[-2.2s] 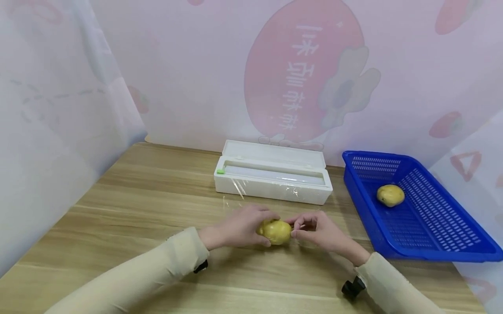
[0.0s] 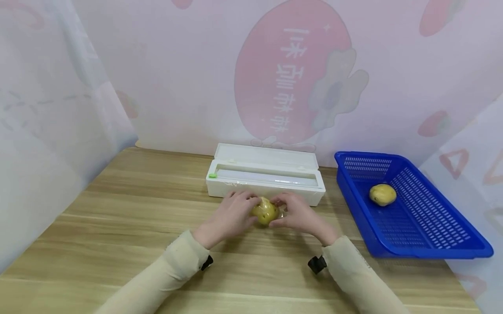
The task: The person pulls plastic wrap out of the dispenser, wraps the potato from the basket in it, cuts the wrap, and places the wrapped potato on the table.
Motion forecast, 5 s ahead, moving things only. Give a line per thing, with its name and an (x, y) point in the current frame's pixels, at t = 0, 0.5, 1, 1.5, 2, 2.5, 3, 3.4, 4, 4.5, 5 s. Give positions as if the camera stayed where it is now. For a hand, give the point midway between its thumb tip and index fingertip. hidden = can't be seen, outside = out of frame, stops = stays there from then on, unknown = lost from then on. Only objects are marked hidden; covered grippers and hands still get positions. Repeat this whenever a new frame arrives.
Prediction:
yellow potato: (265, 211) (263, 207) (265, 207) (266, 205) (265, 204) (266, 201) (266, 198) (266, 198) (266, 198) (266, 200) (265, 205)
right hand: (260, 213) (258, 211) (259, 212) (262, 208) (258, 206) (263, 203) (266, 198) (267, 199) (267, 199) (267, 201) (266, 209)

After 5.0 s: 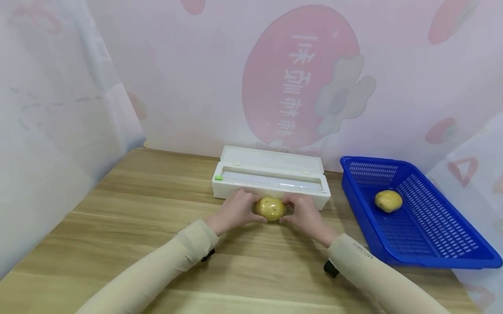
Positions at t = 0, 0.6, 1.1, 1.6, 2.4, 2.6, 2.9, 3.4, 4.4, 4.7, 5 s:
clear plastic wrap sheet: (270, 201) (272, 202) (271, 204) (252, 202) stops
left hand: (255, 212) (256, 208) (252, 205) (226, 179) (220, 182) stops
right hand: (270, 212) (271, 208) (273, 205) (263, 191) (226, 177) (219, 174) (214, 176) (211, 178) stops

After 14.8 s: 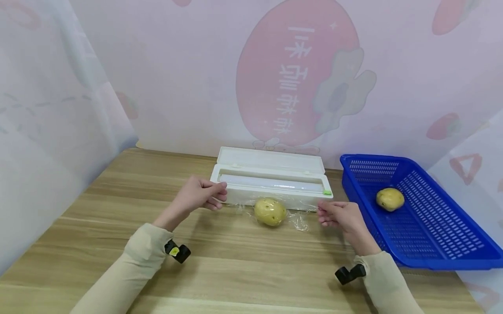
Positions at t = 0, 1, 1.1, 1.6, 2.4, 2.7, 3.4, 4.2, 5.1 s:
yellow potato: (270, 212) (270, 212) (270, 212) (270, 212) (270, 212) (270, 212) (270, 212) (268, 215) (265, 225)
clear plastic wrap sheet: (270, 208) (270, 211) (270, 211) (270, 213) (271, 212) (271, 212) (270, 211) (274, 221) (268, 239)
left hand: (218, 190) (218, 204) (219, 206) (222, 211) (221, 212) (220, 212) (235, 192) (254, 211) (255, 221)
right hand: (308, 205) (298, 227) (297, 227) (296, 226) (298, 227) (299, 227) (280, 203) (267, 212) (260, 223)

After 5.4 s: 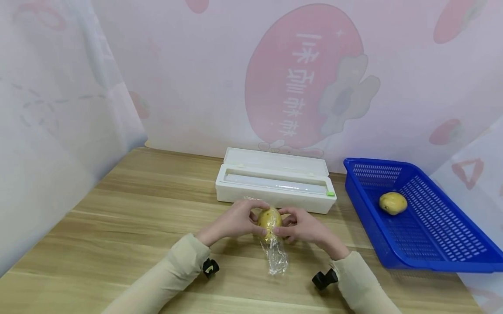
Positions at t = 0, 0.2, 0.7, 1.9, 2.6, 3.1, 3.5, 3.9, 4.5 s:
clear plastic wrap sheet: (273, 237) (273, 237) (271, 238) (276, 240) (278, 239) (276, 231) (274, 226) stops
left hand: (260, 220) (260, 220) (260, 219) (264, 252) (267, 245) (264, 227) (263, 224) (264, 232) (264, 223)
right hand: (264, 222) (265, 222) (277, 230) (272, 222) (275, 223) (270, 231) (268, 224) (264, 223) (263, 223)

